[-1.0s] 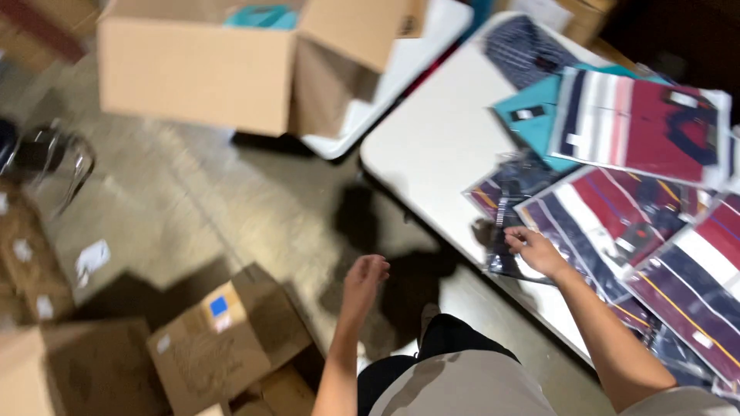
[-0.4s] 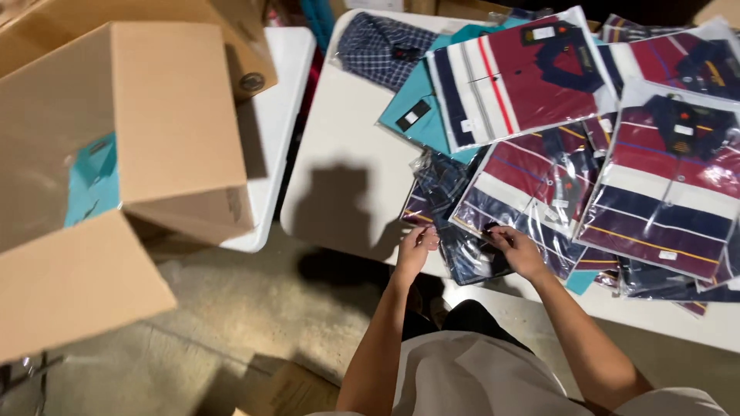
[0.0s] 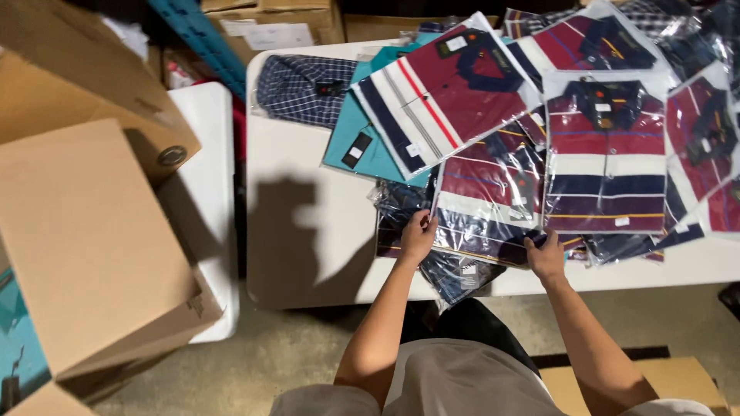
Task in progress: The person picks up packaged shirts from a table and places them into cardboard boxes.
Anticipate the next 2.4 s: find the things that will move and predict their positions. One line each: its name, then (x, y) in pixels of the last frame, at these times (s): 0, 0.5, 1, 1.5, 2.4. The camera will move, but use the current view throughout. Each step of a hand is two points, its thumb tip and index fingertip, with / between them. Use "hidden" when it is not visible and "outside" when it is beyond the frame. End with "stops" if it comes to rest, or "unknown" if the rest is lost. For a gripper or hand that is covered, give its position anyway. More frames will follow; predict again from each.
bagged maroon, white and navy striped polo shirt: (487, 199) (492, 194) (513, 220) (454, 267) outside
left hand: (435, 218)/(429, 213) (469, 199)/(453, 206) (506, 234)/(504, 210) (434, 337)/(430, 330) outside
right hand: (526, 238)/(546, 229) (529, 227)/(548, 229) (525, 229)/(534, 259) (481, 209)/(469, 207) outside

